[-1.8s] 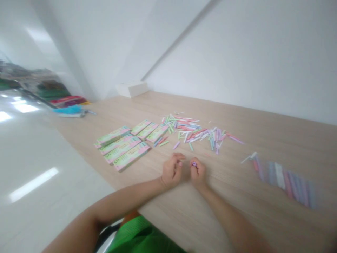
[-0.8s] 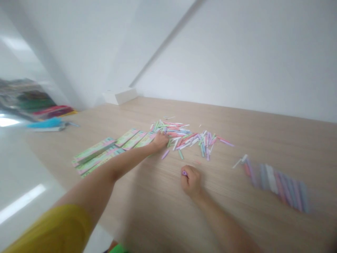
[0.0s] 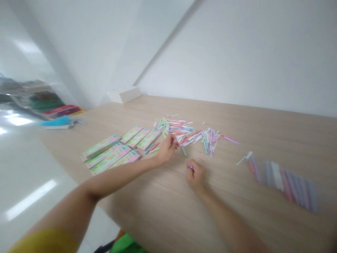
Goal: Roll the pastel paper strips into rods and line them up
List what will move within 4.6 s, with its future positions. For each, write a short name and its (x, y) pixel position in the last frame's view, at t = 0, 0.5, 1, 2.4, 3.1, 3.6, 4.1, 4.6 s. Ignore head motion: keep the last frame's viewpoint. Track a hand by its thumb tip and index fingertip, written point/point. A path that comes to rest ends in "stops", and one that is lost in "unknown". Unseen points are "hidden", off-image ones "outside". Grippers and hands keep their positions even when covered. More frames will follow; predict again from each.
lilac pen barrel: (190, 167) (183, 177) (184, 175) (196, 165) (193, 168) (192, 167) (193, 168) (188, 173)
small pale pen insert: (172, 140) (177, 174) (179, 173) hidden hidden hidden hidden hidden
left hand: (176, 140)/(177, 141) (176, 175)/(177, 176) (176, 172)/(178, 175) (151, 132)/(154, 132) (165, 126)/(165, 127) (159, 138)/(158, 139) (158, 141)/(157, 142) (180, 135)/(177, 135)
right hand: (190, 167)/(188, 171) (182, 177)/(182, 182) (183, 174)/(182, 179) (194, 166)/(191, 169) (191, 168)/(191, 172) (191, 168)/(190, 172) (191, 169)/(189, 173) (188, 172)/(186, 176)

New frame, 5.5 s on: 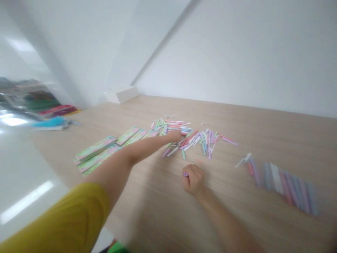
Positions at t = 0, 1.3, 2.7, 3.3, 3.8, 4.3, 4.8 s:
lilac pen barrel: (186, 174) (185, 178) (190, 171) (186, 177) (183, 179) (180, 190) (193, 188)
thin white pen refill: hidden (171, 169) (184, 164) (178, 169) (181, 169) (177, 167) (188, 161)
right hand: (186, 174)/(184, 177) (185, 177)/(183, 182) (188, 171)/(187, 175) (184, 176)/(184, 182) (179, 177)/(180, 184) (178, 182)/(177, 179) (194, 159)/(184, 173)

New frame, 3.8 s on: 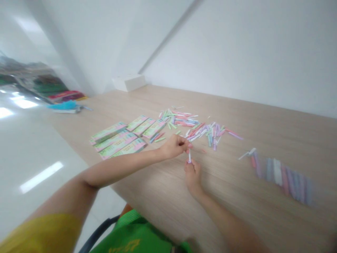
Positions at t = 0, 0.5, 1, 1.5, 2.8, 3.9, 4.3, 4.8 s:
lilac pen barrel: (190, 164) (189, 170) (202, 168) (197, 170) (209, 163) (196, 173) (185, 173) (183, 171)
thin white pen refill: (190, 154) (187, 151) (199, 146) (200, 154) hidden hidden (198, 159) (192, 169)
left hand: (194, 146)/(190, 151) (190, 135)/(188, 146) (207, 130)/(201, 144) (203, 137)/(201, 148) (206, 145)/(201, 153) (192, 178)/(201, 179) (183, 177)/(190, 181) (182, 174)/(180, 170)
right hand: (186, 162)/(187, 168) (188, 164)/(187, 161) (205, 144)/(195, 156) (203, 147)/(193, 156) (209, 152)/(202, 166) unknown

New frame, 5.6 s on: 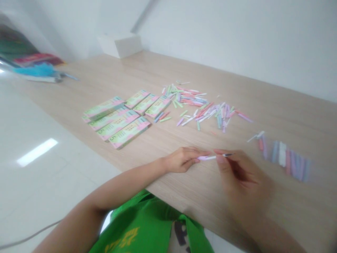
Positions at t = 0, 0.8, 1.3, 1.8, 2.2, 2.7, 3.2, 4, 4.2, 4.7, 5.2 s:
lilac pen barrel: (201, 159) (200, 160) (197, 157) (195, 146) (195, 150) (190, 151) (180, 137) (182, 143) (184, 140) (182, 130) (188, 122)
thin white pen refill: (217, 157) (213, 145) (210, 144) (209, 141) (205, 144) (270, 153) (247, 147) (194, 166) (194, 165) (227, 151) (234, 160)
left hand: (200, 163)/(212, 157) (203, 161)/(200, 169) (201, 157)/(197, 167) (198, 153)/(204, 144) (198, 155)/(200, 154) (194, 152)/(194, 148) (189, 140)/(182, 136) (182, 135)/(179, 135) (185, 134)/(181, 136) (189, 134)/(180, 115) (192, 120)/(191, 122)
right hand: (218, 158)/(216, 155) (214, 143)/(208, 148) (208, 142)/(203, 146) (209, 141)/(206, 145) (199, 147)/(199, 148) (257, 149)/(258, 156) (248, 141)/(250, 147) (191, 144)/(192, 156) (192, 141)/(190, 153) (244, 134)/(222, 141) (257, 131)/(237, 149)

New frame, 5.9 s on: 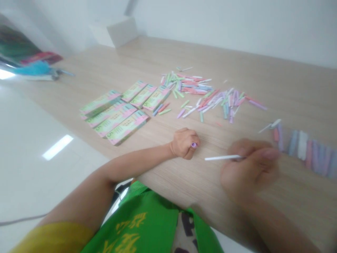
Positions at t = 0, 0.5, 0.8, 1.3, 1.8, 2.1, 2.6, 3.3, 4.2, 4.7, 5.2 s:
lilac pen barrel: (194, 145) (197, 149) (196, 145) (196, 138) (178, 131) (179, 130) (195, 138) (197, 134) (204, 133) (218, 126) (202, 137)
thin white pen refill: (234, 157) (213, 149) (204, 146) (207, 137) (203, 138) (197, 157) hidden hidden hidden (210, 146) hidden
left hand: (200, 147)/(195, 145) (204, 153)/(198, 150) (203, 147)/(200, 144) (203, 140)/(199, 143) (171, 117)/(169, 121) (172, 116)/(165, 119) (188, 129)/(187, 129) (191, 126)/(199, 128) (201, 135)/(200, 140) (195, 126)/(195, 128) (191, 129)/(191, 127)

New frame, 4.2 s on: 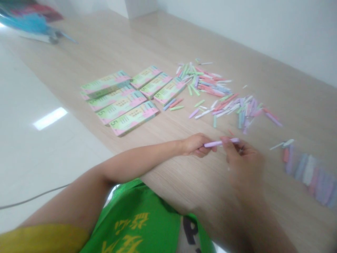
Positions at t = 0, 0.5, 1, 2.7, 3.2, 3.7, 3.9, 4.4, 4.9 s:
lilac pen barrel: (221, 143) (240, 139) (215, 146) (208, 151) (214, 156) (220, 161) (225, 156) (229, 160) (216, 152)
thin white pen refill: hidden (226, 159) hidden (197, 169) (207, 169) (213, 164) (219, 166) (220, 164) hidden
small pale pen insert: hidden (206, 137) (202, 133) hidden hidden (216, 144) (216, 145) (219, 171) hidden
left hand: (215, 143)/(214, 149) (209, 132)/(208, 133) (203, 133)/(203, 131) (199, 134)/(196, 135) (214, 140)/(206, 133) (218, 145)/(214, 144) (215, 148)/(212, 145) (212, 175)/(210, 172) (219, 157)/(214, 151)
right hand: (225, 137)/(223, 146) (233, 133)/(231, 143) (210, 142)/(210, 146) (206, 147)/(203, 151) (215, 142)/(214, 153) (226, 143)/(220, 152) (231, 143)/(227, 148) (238, 145)/(234, 151) (223, 143)/(219, 155)

